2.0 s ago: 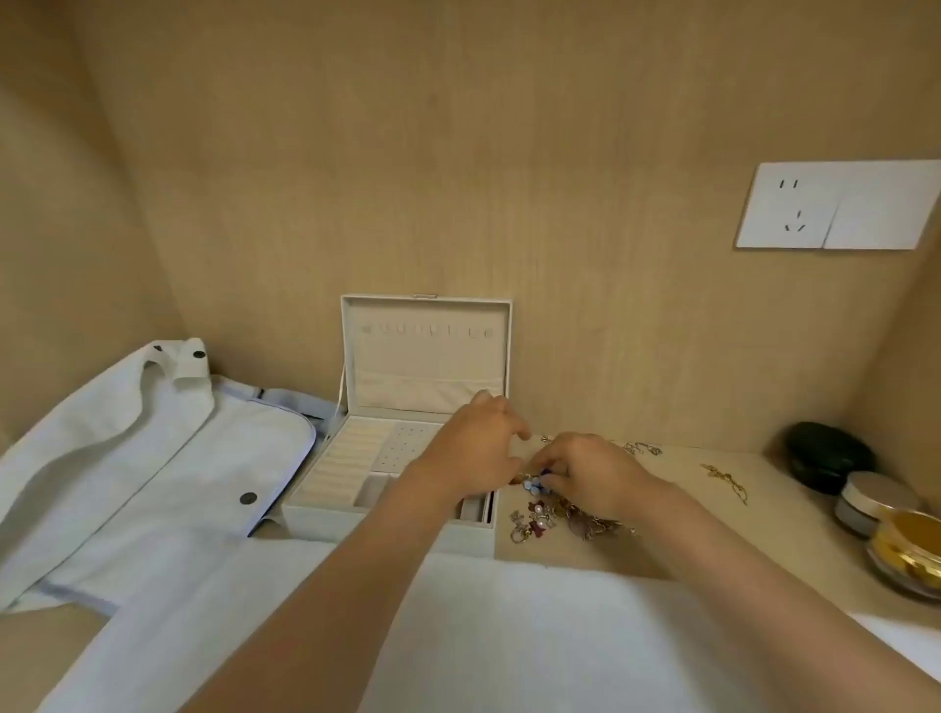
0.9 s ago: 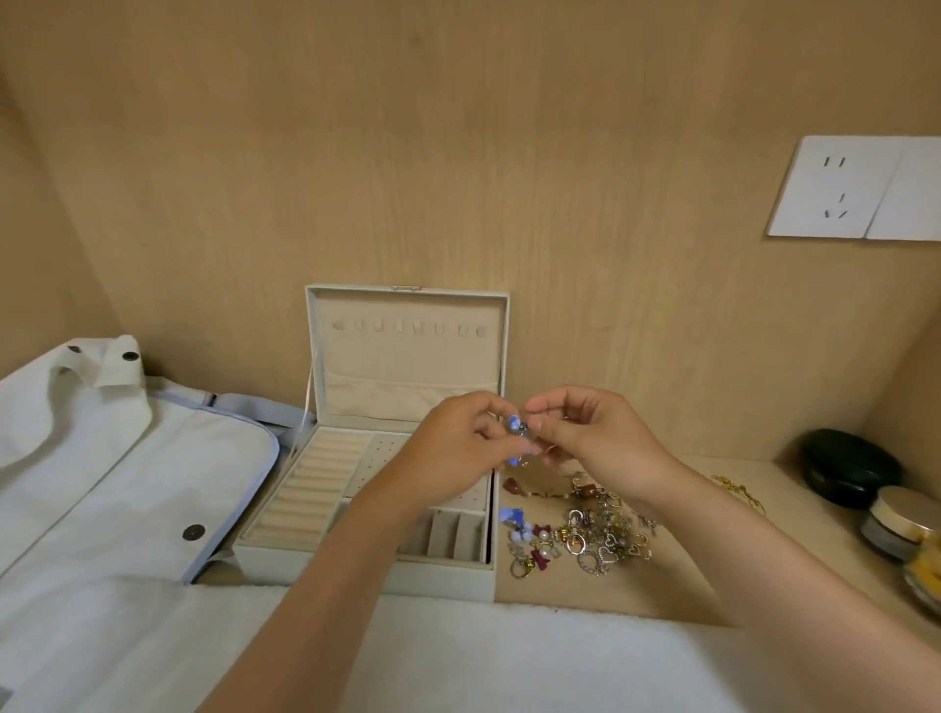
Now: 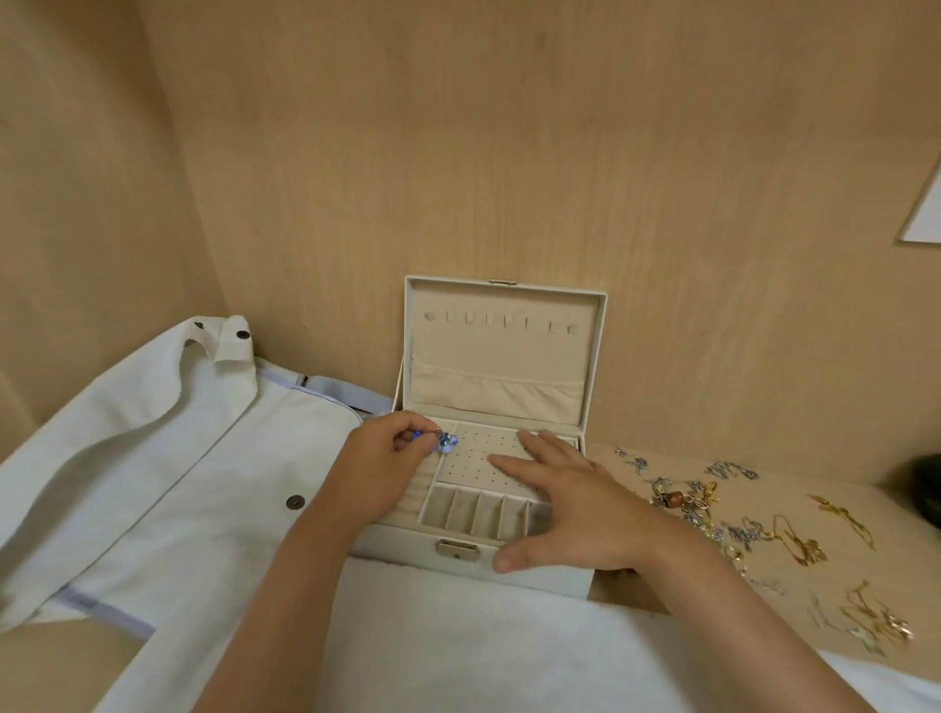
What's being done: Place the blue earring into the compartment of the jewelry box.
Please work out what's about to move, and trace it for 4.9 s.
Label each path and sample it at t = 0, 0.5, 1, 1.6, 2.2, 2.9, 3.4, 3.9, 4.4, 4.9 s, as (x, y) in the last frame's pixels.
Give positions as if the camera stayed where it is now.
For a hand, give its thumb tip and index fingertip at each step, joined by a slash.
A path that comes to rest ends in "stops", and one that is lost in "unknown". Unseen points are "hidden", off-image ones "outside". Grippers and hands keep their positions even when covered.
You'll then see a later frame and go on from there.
blue flower earring: (443, 440) (488, 456) (493, 447) (474, 458) (453, 508) (459, 516) stops
blue flower earring: (615, 521) (615, 521) (615, 521) (615, 521) (615, 521) (615, 521) (615, 521) (624, 516) (650, 459) (623, 430)
left hand: (430, 439)/(441, 439) (486, 446)/(482, 444) (484, 456)/(483, 453) (467, 445)/(467, 443) (440, 501)/(449, 489) (459, 507)/(459, 494) (541, 443)/(553, 441) (616, 476)/(623, 466) (626, 467)/(639, 447) (595, 427)/(599, 435)
right hand: (492, 563)/(489, 447) (512, 437)/(507, 413) (498, 456)/(489, 434) (472, 458)/(472, 450) (463, 502)/(444, 495) (478, 501)/(449, 504) (607, 439)/(593, 444) (606, 527)/(601, 507) (637, 454)/(634, 455) (594, 444)/(592, 439)

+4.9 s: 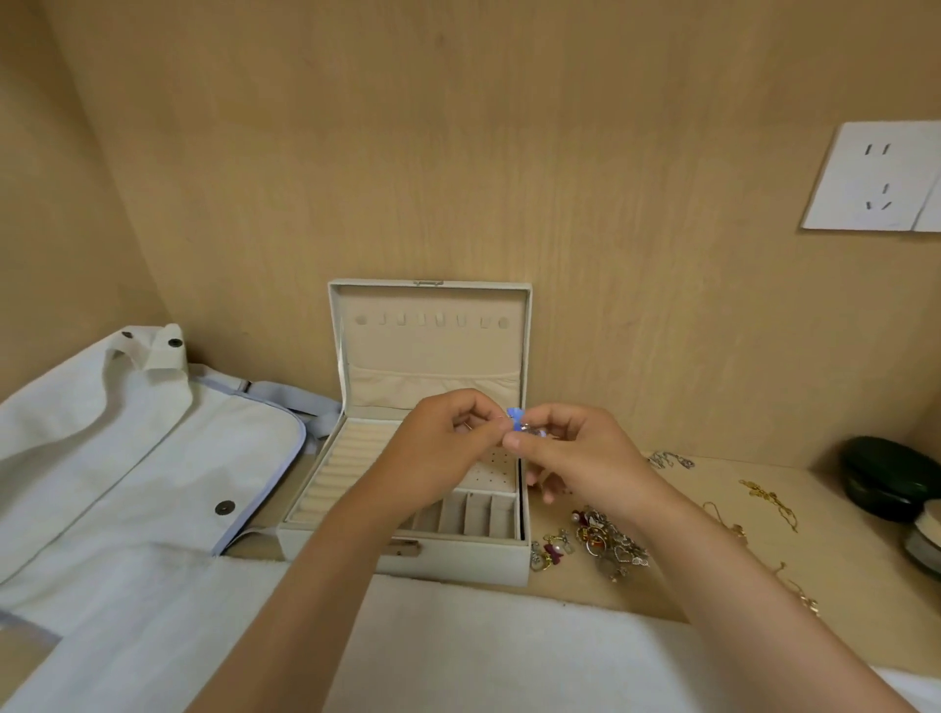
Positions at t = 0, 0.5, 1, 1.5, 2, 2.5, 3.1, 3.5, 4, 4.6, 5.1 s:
blue flower earring: (519, 423) (394, 433) (381, 451) (397, 448) (378, 470) (375, 498) (380, 508) (383, 507) (385, 510) (385, 499) (385, 499)
gold beaded necklace: (770, 503) (770, 503) (770, 503) (770, 503) (770, 503) (770, 503) (770, 503) (770, 503) (770, 503) (762, 493) (756, 485)
left hand: (507, 422)/(510, 430) (371, 414)/(368, 395) (376, 449)/(380, 434) (377, 469)/(376, 471) (374, 506)/(388, 501) (362, 500)/(367, 488) (369, 504)/(371, 495) (383, 513)/(375, 522) (386, 505)/(384, 492) (633, 444)/(644, 441) (750, 485)/(753, 473)
right hand: (505, 439)/(506, 434) (396, 431)/(395, 436) (385, 448)/(385, 416) (400, 449)/(399, 440) (386, 475)/(382, 464) (381, 497)/(368, 488) (391, 490)/(372, 496) (385, 494)/(382, 499) (407, 494)/(379, 499) (669, 457)/(650, 452) (769, 491)/(757, 484)

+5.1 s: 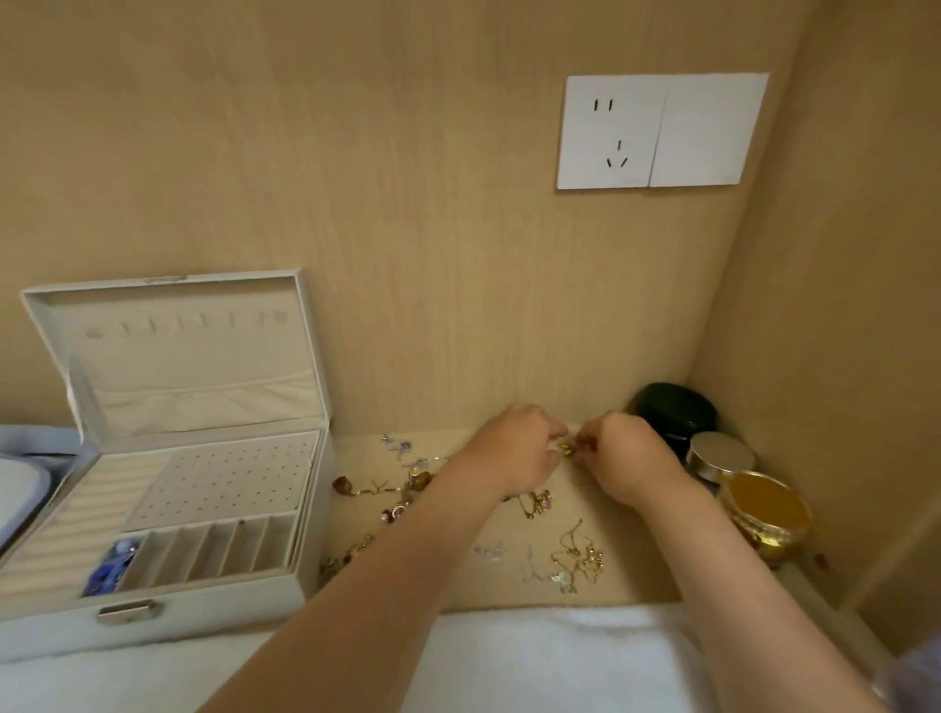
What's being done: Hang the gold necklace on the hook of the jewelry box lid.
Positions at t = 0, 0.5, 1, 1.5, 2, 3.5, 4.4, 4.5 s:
gold beaded necklace: (566, 447) (565, 443) (511, 417) (280, 396) (156, 446) (251, 309) (259, 347) (259, 345)
left hand: (556, 448)/(563, 436) (571, 453)/(579, 446) (497, 381)/(490, 371) (313, 343)/(324, 348) (202, 332)/(218, 347) (258, 308)/(231, 352) (257, 401)/(268, 407) (263, 396)/(277, 387)
right hand: (577, 450)/(570, 444) (569, 438)/(572, 456) (512, 366)/(501, 392) (321, 309)/(309, 317) (221, 347)/(224, 358) (283, 305)/(281, 310) (253, 365)/(248, 384) (257, 362)/(248, 386)

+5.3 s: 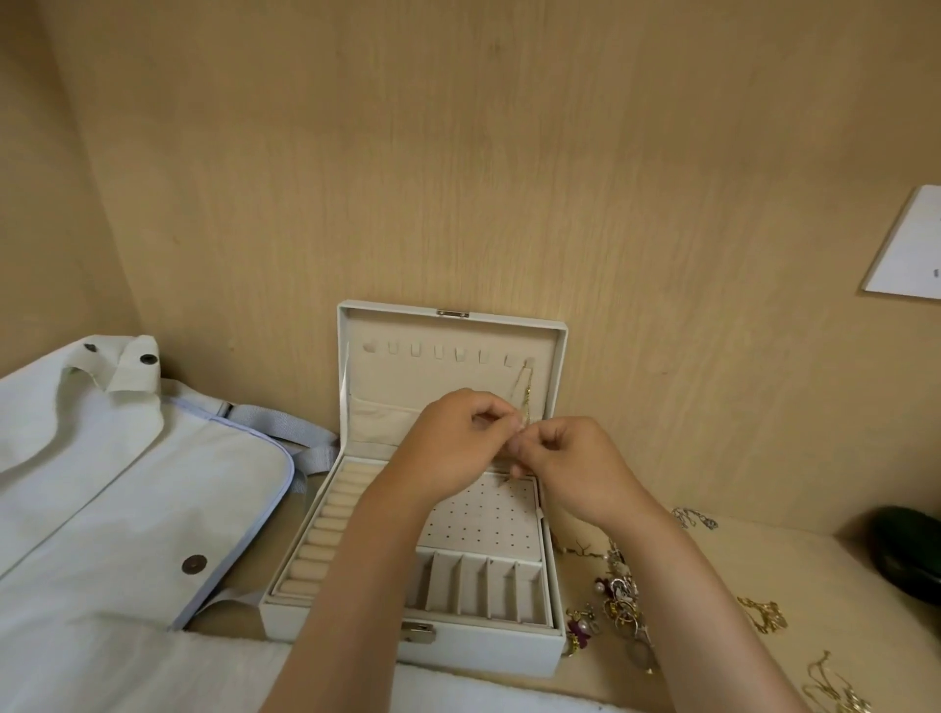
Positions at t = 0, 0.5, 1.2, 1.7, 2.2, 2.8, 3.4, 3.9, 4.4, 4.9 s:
silver pendant necklace: (694, 517) hidden hidden hidden (689, 517) (702, 521) (723, 472) (622, 449) (515, 398) (489, 492)
left hand: (513, 416)/(526, 420) (504, 422)/(509, 403) (508, 427)/(509, 411) (568, 429)/(574, 416) (685, 510)/(686, 500) (686, 521)/(685, 516) (725, 483)/(726, 485) (646, 398)/(660, 417) (495, 386)/(507, 401) (495, 424)/(493, 444)
right hand: (507, 439)/(511, 468) (531, 363)/(523, 385) (520, 424)/(502, 421) (627, 454)/(613, 447) (709, 523)/(691, 508) (716, 527)/(720, 529) (721, 454)/(707, 454) (680, 415)/(661, 413) (581, 390)/(563, 396) (494, 465)/(479, 454)

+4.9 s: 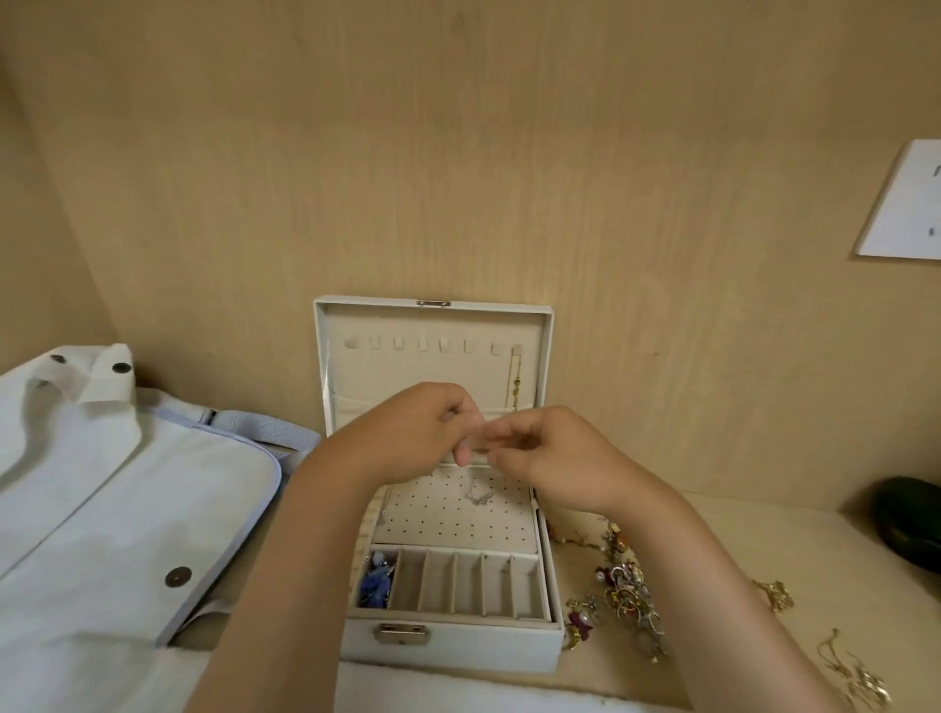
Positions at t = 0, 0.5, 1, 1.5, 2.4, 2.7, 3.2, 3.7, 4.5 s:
silver pendant necklace: (479, 485) (473, 498) (472, 498) (472, 499) (480, 354) (485, 355) (486, 372) (493, 378) (489, 394)
left hand: (483, 414)/(481, 435) (460, 423)/(436, 455) (437, 378)/(433, 418) (476, 415)/(470, 433) (452, 354)/(450, 380) (453, 365)/(453, 393) (472, 416)/(478, 435) (482, 406)/(505, 402) (492, 400)/(510, 411)
right hand: (484, 457)/(468, 447) (501, 426)/(497, 437) (520, 458)/(507, 455) (493, 406)/(481, 417) (514, 334)/(515, 348) (519, 362)/(513, 367) (481, 382)/(472, 405) (498, 411)/(497, 435) (465, 475)/(482, 497)

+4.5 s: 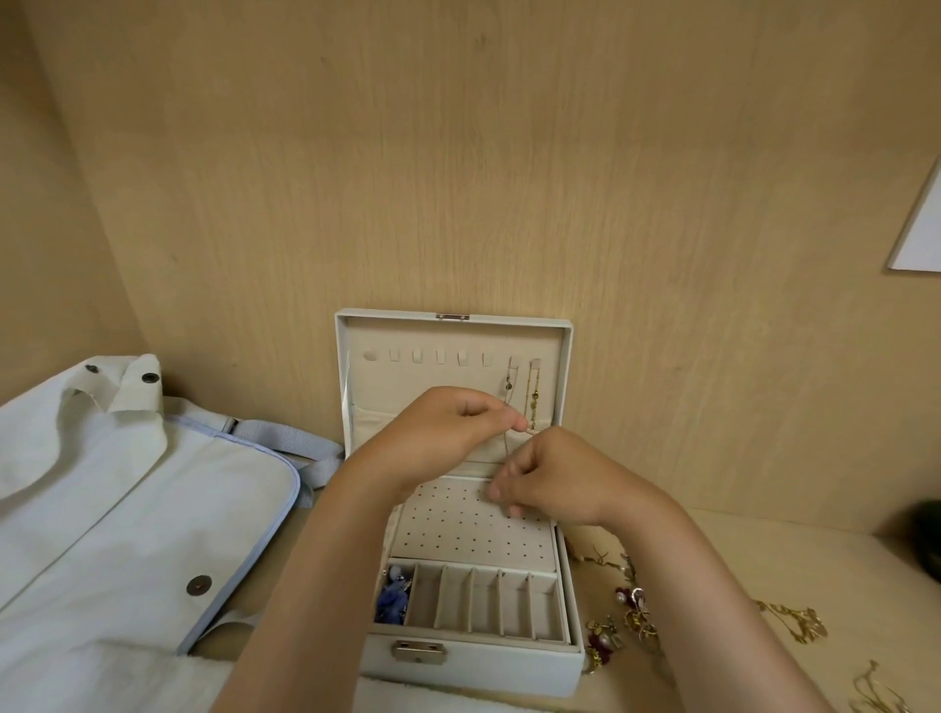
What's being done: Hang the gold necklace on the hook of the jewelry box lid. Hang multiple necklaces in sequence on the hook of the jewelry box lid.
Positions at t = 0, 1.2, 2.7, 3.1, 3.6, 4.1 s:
silver pendant necklace: (507, 409) (511, 378) (510, 389) stops
gold pendant necklace: (795, 620) hidden (810, 624) (830, 625) (860, 612) (852, 615)
left hand: (510, 415)/(529, 426) (497, 431)/(494, 417) (726, 596)/(745, 582) (801, 611)/(806, 601) (815, 522)/(815, 529) (842, 550)/(843, 555)
right hand: (482, 489)/(500, 513) (505, 422)/(490, 412) (805, 623)/(802, 599) (810, 597)/(815, 596) (835, 493)/(822, 473) (835, 472)/(824, 456)

